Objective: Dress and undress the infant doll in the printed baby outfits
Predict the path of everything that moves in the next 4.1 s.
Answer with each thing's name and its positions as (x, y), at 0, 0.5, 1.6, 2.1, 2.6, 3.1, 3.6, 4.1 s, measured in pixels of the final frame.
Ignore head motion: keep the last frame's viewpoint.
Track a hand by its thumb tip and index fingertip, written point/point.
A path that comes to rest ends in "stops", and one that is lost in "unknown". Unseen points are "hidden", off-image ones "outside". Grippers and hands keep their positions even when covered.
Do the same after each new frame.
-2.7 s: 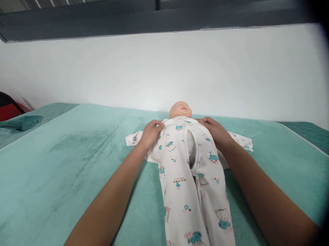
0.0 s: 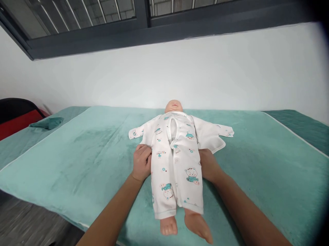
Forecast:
white printed baby shirt: (181, 124) (177, 127) (178, 132) (178, 133) (178, 133) (178, 134) (173, 135) (176, 136)
white printed baby pants: (176, 167) (175, 184) stops
left hand: (151, 152)/(152, 160) (146, 146)/(151, 145) (144, 140)/(140, 147) (143, 140)/(139, 138) (147, 131)/(141, 127) (167, 154)/(166, 151) (162, 125)/(164, 126) (174, 105)/(173, 108)
right hand: (190, 161)/(193, 167) (207, 143)/(202, 145) (215, 141)/(212, 143) (208, 156)/(202, 154) (210, 136)/(208, 137) (202, 132)/(199, 132) (179, 115)/(182, 120) (181, 106)/(178, 107)

